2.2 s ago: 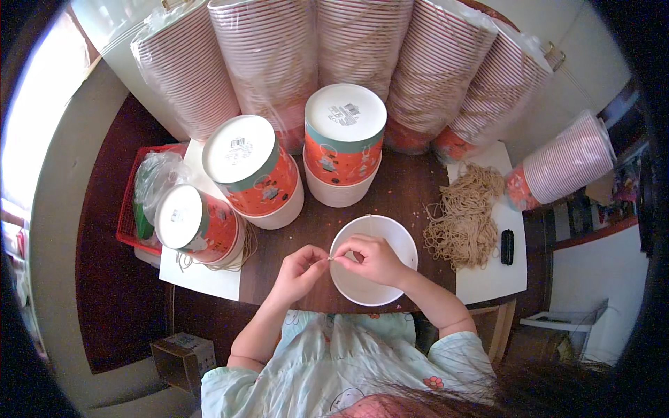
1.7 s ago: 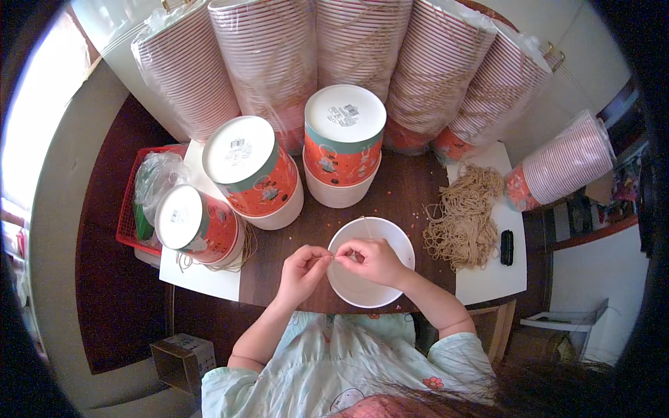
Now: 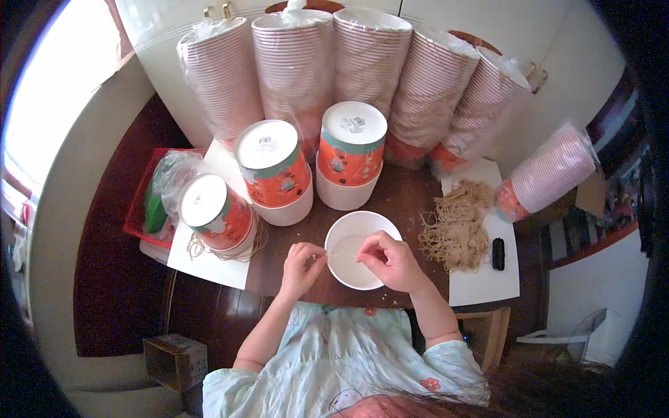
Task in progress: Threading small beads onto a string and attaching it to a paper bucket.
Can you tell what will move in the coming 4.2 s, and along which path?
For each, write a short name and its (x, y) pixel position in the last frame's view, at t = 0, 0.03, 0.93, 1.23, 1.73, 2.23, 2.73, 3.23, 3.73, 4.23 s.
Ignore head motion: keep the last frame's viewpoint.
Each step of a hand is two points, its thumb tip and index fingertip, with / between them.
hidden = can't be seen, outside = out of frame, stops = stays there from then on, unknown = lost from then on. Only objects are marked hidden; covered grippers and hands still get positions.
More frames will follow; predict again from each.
orange Halloween paper bucket: (363, 250) (363, 250) (365, 249) (366, 247) (376, 247) (365, 263) (390, 230) (383, 245) stops
piece of tan twine: (345, 256) (345, 256) (351, 261) (356, 276) (429, 262) (421, 267) (402, 247) hidden hidden hidden
left hand: (325, 258)/(323, 253) (326, 258)/(323, 253) (321, 255)/(320, 253) (321, 261)/(321, 257) (336, 317)/(341, 308) (381, 235)/(383, 227) (353, 249)/(345, 246) (348, 256)/(342, 252) stops
right hand: (360, 259)/(364, 252) (360, 259)/(364, 252) (367, 267)/(368, 260) (381, 280)/(381, 275) (463, 261)/(459, 257) (420, 248)/(417, 250) (370, 250)/(369, 245) (356, 259)/(356, 256) (353, 255)/(355, 251) (358, 252)/(358, 249)

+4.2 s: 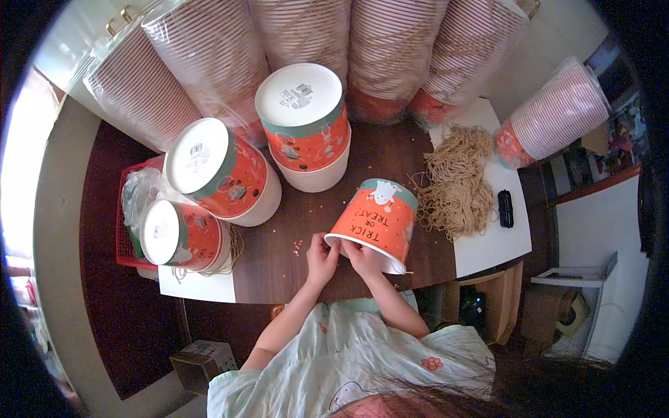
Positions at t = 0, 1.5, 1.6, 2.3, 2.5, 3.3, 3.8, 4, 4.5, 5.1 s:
orange Halloween paper bucket: (374, 225) (373, 235) (373, 234) (363, 219) stops
piece of tan twine: hidden (396, 226) (397, 226) (383, 203) (380, 202) (379, 199) (378, 204) (378, 203) (380, 200) (379, 210)
left hand: (337, 239)/(330, 237) (329, 255)/(337, 257) (329, 255)/(337, 257) (303, 242)/(308, 246) (329, 236)/(328, 235) (322, 242)/(324, 242) (322, 248)/(320, 243) (334, 256)/(333, 244) (333, 244)/(339, 244) (322, 240)/(332, 243)
right hand: (344, 238)/(344, 233) (344, 264)/(346, 260) (343, 264)/(345, 260) (350, 242)/(350, 232) (348, 245)/(344, 238) (339, 255)/(343, 247) (337, 258)/(339, 252) (339, 249)/(342, 244) (345, 239)/(346, 234) (343, 268)/(344, 265)

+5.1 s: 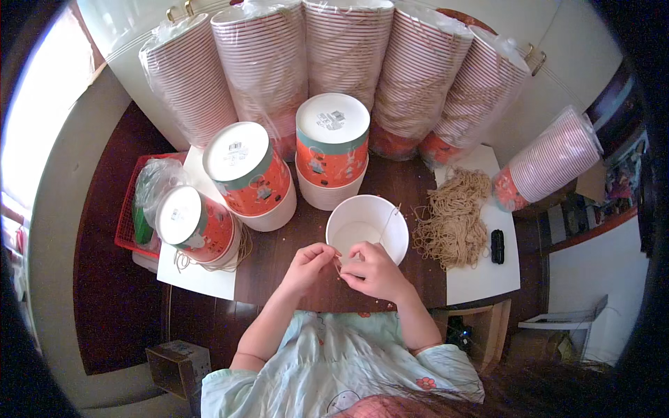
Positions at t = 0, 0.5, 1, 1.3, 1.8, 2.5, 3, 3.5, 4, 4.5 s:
left hand: (330, 249)/(339, 254) (335, 260)/(335, 249) (333, 260)/(328, 246) (335, 268)/(329, 262) (327, 261)/(327, 256) (334, 260)/(334, 254) (327, 255)/(332, 258) (330, 262)/(332, 256) (325, 256)/(325, 255) (332, 260)/(332, 259)
right hand: (346, 276)/(348, 273) (345, 264)/(348, 250) (339, 262)/(342, 252) (341, 258)/(348, 245) (342, 259)/(348, 247) (341, 258)/(347, 246) (341, 264)/(343, 253) (341, 259)/(343, 255) stops

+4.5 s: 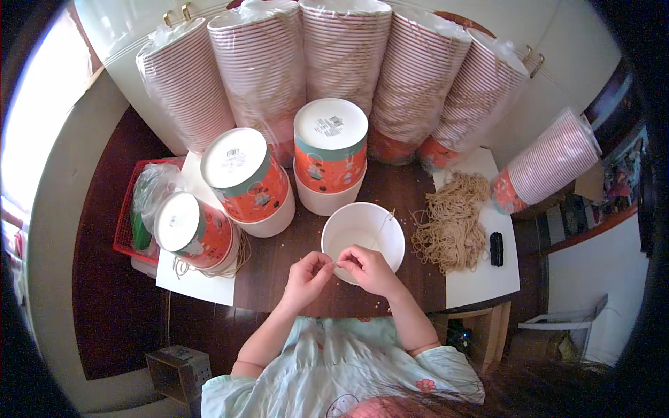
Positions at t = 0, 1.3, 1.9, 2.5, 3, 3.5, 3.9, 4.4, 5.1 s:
orange Halloween paper bucket: (363, 243) (361, 240) (365, 243) (370, 244) (372, 265) (163, 229) (168, 216) (184, 226) (192, 225)
piece of tan twine: (379, 231) (378, 234) (377, 246) (384, 246) (381, 279) (268, 267) hidden hidden hidden
left hand: (331, 265)/(331, 264) (330, 271)/(328, 264) (328, 270)/(327, 262) (330, 267)/(330, 263) (336, 271)/(331, 276) (151, 289)/(147, 271) (171, 252)/(168, 253) (180, 259)/(148, 250) (198, 245)/(184, 238)
right hand: (341, 262)/(343, 259) (338, 265)/(341, 261) (337, 283)/(342, 278) (343, 282)/(345, 277) (328, 317)/(327, 311) (258, 329)/(248, 323) (223, 285)/(217, 281) (236, 294)/(230, 289) (269, 323)/(261, 315)

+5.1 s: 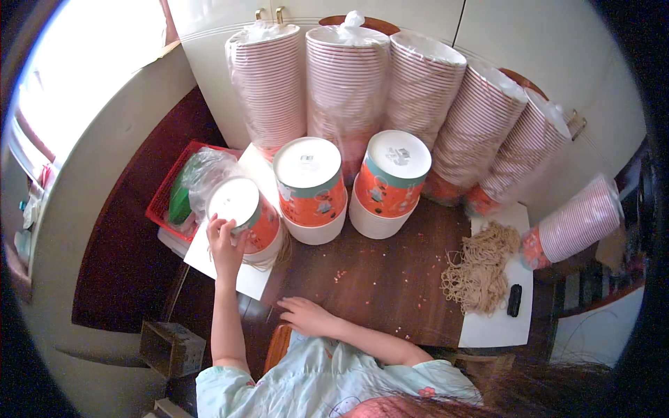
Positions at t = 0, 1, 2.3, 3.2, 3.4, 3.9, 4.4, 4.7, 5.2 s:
orange Halloween paper bucket: (310, 183) (311, 141) (378, 278) (369, 299) (369, 319) (371, 330) (371, 332) (370, 317) (373, 302)
left hand: (244, 233)/(233, 222) (283, 169)/(271, 163) (340, 254)/(346, 254) (346, 262)/(347, 258) (355, 283)/(360, 277) (366, 292)/(373, 285) (368, 295)/(377, 288) (362, 279)/(366, 272) (354, 268)/(354, 264)
right hand: (289, 324)/(283, 314) (331, 328)/(329, 321) (381, 324)/(423, 270) (384, 344)/(408, 298) (410, 293)/(410, 281) (380, 290)/(372, 286) (378, 292)/(374, 290) (400, 284)/(401, 284) (457, 406)/(471, 406)

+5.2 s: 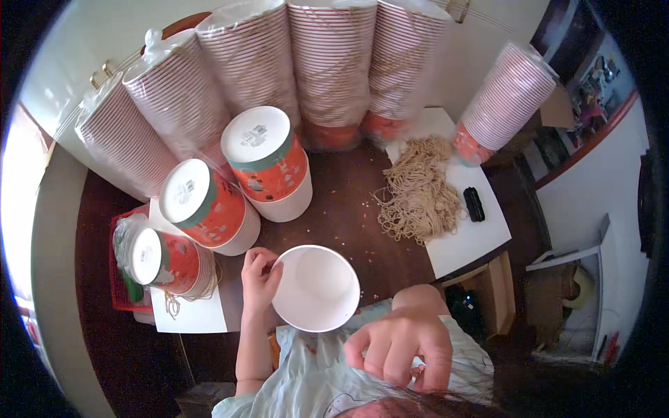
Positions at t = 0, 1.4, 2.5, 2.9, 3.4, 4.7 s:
orange Halloween paper bucket: (316, 287) (325, 269) (333, 268) stops
piece of tan twine: hidden (383, 198) (352, 238) stops
left hand: (279, 264)/(276, 261) (287, 270)/(279, 257) (298, 286)/(293, 268) (298, 286)/(294, 268) (297, 285)/(293, 268) (288, 278)/(288, 272)
right hand: (415, 396)/(428, 398) (380, 205)/(384, 202) (307, 268)/(307, 263) (305, 267)/(308, 263) (305, 267)/(308, 262) (300, 272)/(304, 267)

